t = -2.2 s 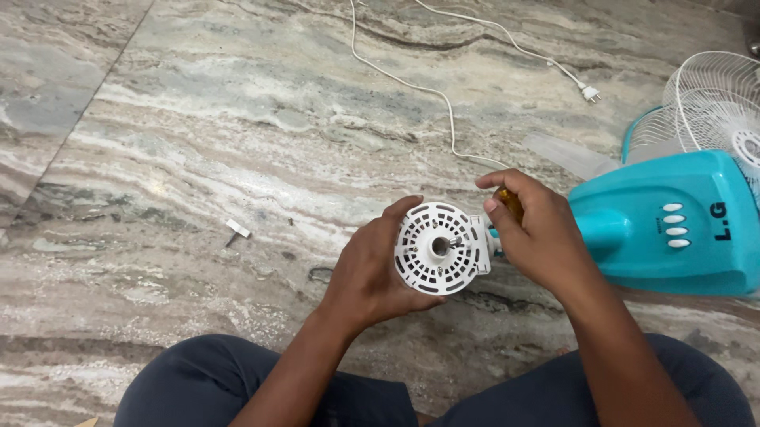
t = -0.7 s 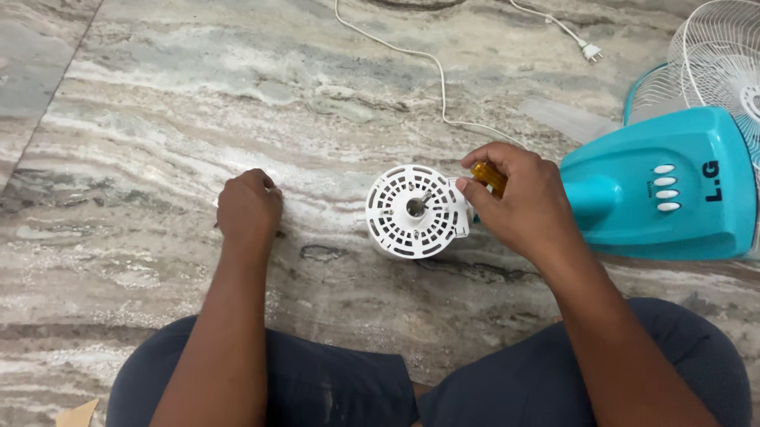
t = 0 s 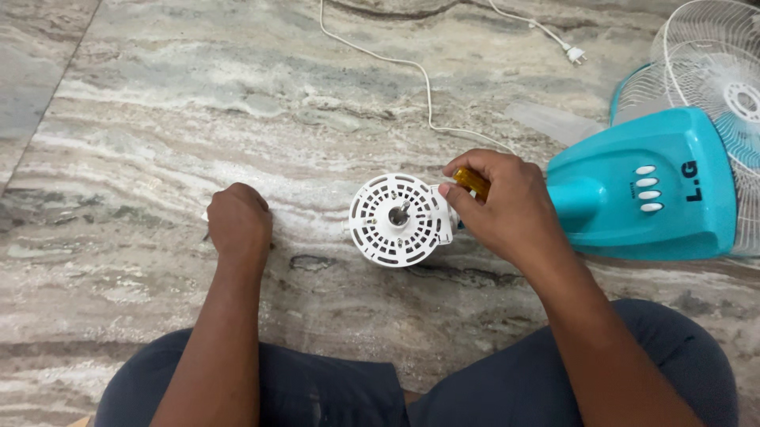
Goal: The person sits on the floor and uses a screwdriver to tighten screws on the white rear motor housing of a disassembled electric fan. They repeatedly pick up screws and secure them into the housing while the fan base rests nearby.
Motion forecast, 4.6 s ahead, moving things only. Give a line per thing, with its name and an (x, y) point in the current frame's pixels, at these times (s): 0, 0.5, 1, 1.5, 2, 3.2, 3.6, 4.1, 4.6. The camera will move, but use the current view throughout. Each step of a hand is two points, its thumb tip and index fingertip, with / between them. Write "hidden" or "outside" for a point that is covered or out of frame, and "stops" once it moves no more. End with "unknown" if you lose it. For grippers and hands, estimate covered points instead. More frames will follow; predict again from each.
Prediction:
amber-handled screwdriver: (471, 183) (478, 173) (461, 189) (437, 198) (444, 194) (425, 222) (424, 221) (437, 214) (446, 211)
left hand: (258, 210)/(263, 209) (268, 187)/(273, 184) (393, 206)/(381, 159) (392, 202)/(399, 157) (391, 212)/(397, 164) (415, 282)/(403, 164) (414, 281)/(401, 164) (415, 284)/(403, 164) (418, 285)/(404, 164)
right hand: (442, 189)/(451, 173) (449, 177)/(456, 165) (424, 195)/(428, 195) (399, 208)/(406, 205) (413, 208)/(414, 204) (434, 228)/(428, 223) (432, 229)/(426, 226) (429, 230)/(428, 222) (423, 229)/(429, 220)

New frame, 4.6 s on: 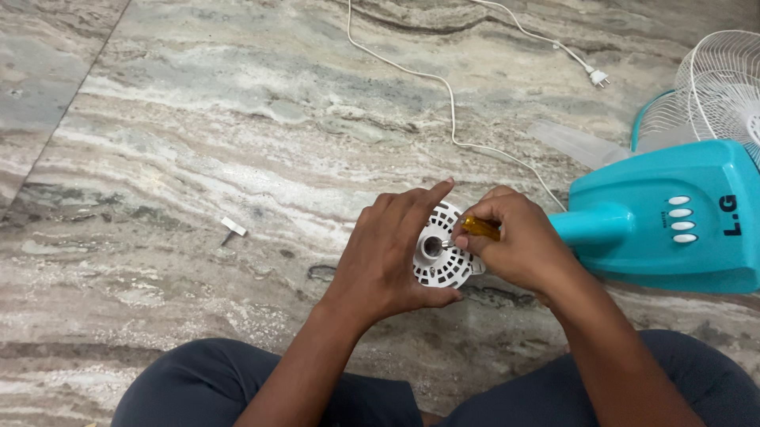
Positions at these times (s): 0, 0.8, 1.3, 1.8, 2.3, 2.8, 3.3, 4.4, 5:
amber-handled screwdriver: (479, 227) (477, 226) (471, 227) (468, 223) (500, 196) (494, 199) (487, 207) (478, 216) (478, 218)
left hand: (453, 303)/(449, 180) (450, 272)/(443, 225) (447, 271)/(443, 222) (444, 267)/(439, 224) (445, 256)/(437, 237) (443, 251)/(438, 236) (442, 256)/(437, 237) stops
right hand: (455, 244)/(459, 235) (454, 243)/(459, 233) (454, 240)/(460, 228) (453, 240)/(461, 223) (484, 202)/(482, 178) (494, 193)/(499, 169) (493, 201)/(494, 173) (496, 221)/(473, 198) (497, 224)/(473, 204)

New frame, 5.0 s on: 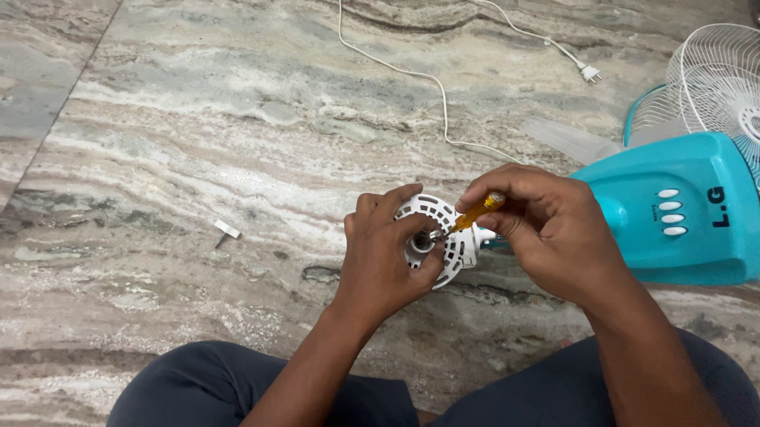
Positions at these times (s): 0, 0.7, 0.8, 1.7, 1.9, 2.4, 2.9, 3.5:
amber-handled screwdriver: (470, 215) (469, 218) (469, 218) (467, 224) (432, 221) (464, 217) (474, 215) (462, 233)
left hand: (435, 254)/(433, 235) (436, 252)/(432, 236) (437, 252)/(433, 236) (449, 246)/(437, 230) (444, 248)/(436, 228) (447, 249)/(437, 233) (447, 249)/(438, 235) (447, 255)/(436, 225)
right hand: (490, 220)/(466, 200) (491, 224)/(464, 205) (490, 225)/(463, 206) (439, 244)/(463, 213) (448, 245)/(436, 187) (481, 226)/(448, 195) (454, 232)/(464, 188) (444, 254)/(456, 218)

